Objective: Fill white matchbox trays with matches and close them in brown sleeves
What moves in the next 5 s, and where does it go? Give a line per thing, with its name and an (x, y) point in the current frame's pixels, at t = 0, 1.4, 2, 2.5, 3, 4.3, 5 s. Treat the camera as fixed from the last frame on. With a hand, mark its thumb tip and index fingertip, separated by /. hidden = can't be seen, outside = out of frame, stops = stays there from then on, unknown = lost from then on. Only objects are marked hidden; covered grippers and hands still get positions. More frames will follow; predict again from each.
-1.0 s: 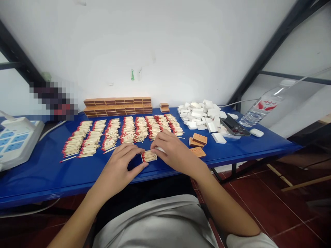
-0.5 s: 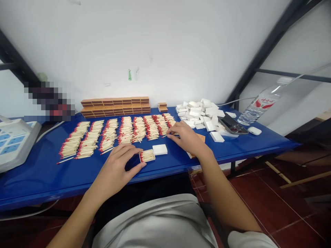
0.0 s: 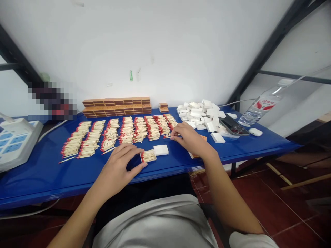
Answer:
red-tipped match: hidden (167, 140) (159, 145) (153, 153) hidden hidden hidden
right hand: (172, 136)/(173, 139) (170, 138)/(171, 140) (161, 143)/(164, 147) (151, 153)/(154, 157) (171, 136)/(170, 137) (148, 153)/(151, 157) (170, 135)/(168, 138)

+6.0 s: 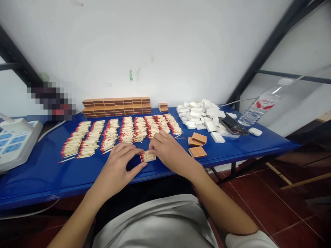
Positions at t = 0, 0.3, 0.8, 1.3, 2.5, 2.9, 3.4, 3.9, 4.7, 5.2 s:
brown matchbox sleeve: (197, 152) (197, 152) (197, 152) (197, 152) (197, 152) (197, 152) (197, 152) (197, 152) (198, 151) (169, 153)
red-tipped match: hidden hidden hidden hidden hidden (168, 136) (155, 150) hidden hidden hidden
right hand: (149, 150)/(151, 154) (148, 150)/(149, 154) (169, 133)/(167, 137) (169, 135)/(166, 136) (169, 134)/(167, 137) (170, 135)/(170, 139) (157, 147)/(160, 151) (150, 156)/(153, 159) (197, 158)/(193, 148) (167, 160)/(164, 152)

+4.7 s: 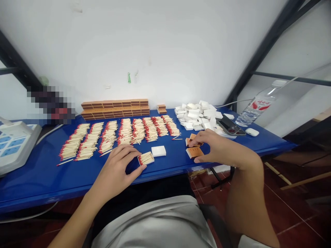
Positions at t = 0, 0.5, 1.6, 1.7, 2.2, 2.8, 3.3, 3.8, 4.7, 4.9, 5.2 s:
white tray full of matches: (146, 158) (146, 157) (142, 160) (140, 161) hidden hidden hidden hidden hidden hidden hidden
brown matchbox sleeve: (194, 152) (166, 155) (150, 157) (147, 159) (145, 162) (156, 104) hidden hidden hidden hidden hidden
left hand: (144, 164)/(143, 156) (142, 163)/(141, 154) (142, 168)/(142, 152) (143, 170)/(141, 152) (146, 182)/(142, 150) (142, 166)/(142, 155) stops
right hand: (195, 159)/(190, 150) (165, 161)/(162, 154) (146, 172)/(142, 156) (143, 175)/(140, 159) (145, 177)/(138, 158) (154, 106)/(154, 102) (164, 107)/(165, 102) (152, 115)/(150, 110) (159, 105)/(160, 104) (160, 105)/(165, 104) (158, 107)/(164, 105)

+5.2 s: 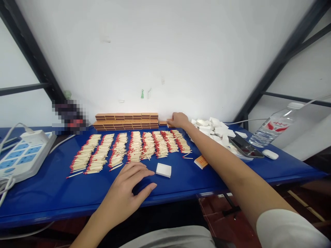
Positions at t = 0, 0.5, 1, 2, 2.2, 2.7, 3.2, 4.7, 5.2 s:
red-tipped match: (188, 158) (188, 158) (188, 158) (188, 158) (188, 158) (188, 158) (188, 158) (187, 157) (169, 165)
left hand: (153, 183)/(155, 176) (153, 184)/(155, 177) (153, 184)/(156, 176) (153, 184)/(156, 177) (153, 183)/(156, 177) (153, 184)/(156, 177) (153, 182)/(156, 173) (154, 183)/(155, 169) (154, 182)/(153, 173)
right hand: (168, 121)/(173, 119) (163, 122)/(167, 120) (165, 122)/(167, 121) (173, 125)/(172, 122) (170, 125)/(171, 123) (171, 129)/(172, 122) (204, 165)/(194, 154) (187, 157)/(187, 157) (171, 163)/(174, 167)

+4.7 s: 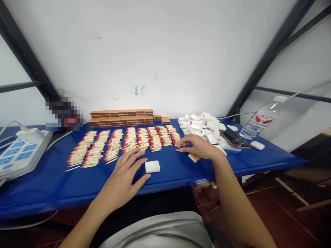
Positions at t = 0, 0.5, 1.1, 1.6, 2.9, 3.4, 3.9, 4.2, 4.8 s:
red-tipped match: (179, 150) (162, 158) hidden hidden hidden hidden hidden hidden hidden
red-tipped match: hidden hidden hidden (181, 148) (161, 159) (152, 170) hidden hidden hidden
right hand: (179, 150)/(180, 151) (163, 156)/(166, 159) (165, 152)/(165, 155) (183, 146)/(184, 149) (164, 156)/(168, 160) (155, 166)/(157, 170) (171, 147)/(168, 146) (172, 146)/(171, 146) (172, 145)/(174, 150)

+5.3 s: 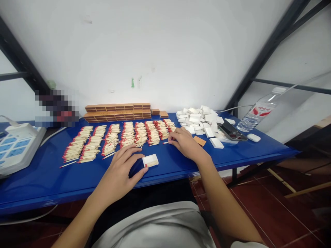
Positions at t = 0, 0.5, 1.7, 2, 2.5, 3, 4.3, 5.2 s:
red-tipped match: (167, 143) (160, 148) hidden hidden hidden hidden hidden hidden
red-tipped match: hidden hidden (178, 140) (179, 140) (164, 148) (150, 161) hidden hidden
right hand: (170, 140)/(170, 143) (163, 145)/(165, 149) (181, 138)/(182, 141) (181, 139)/(182, 142) (169, 145)/(171, 150) (153, 160)/(155, 163) (180, 139)/(182, 142) (167, 144)/(168, 146)

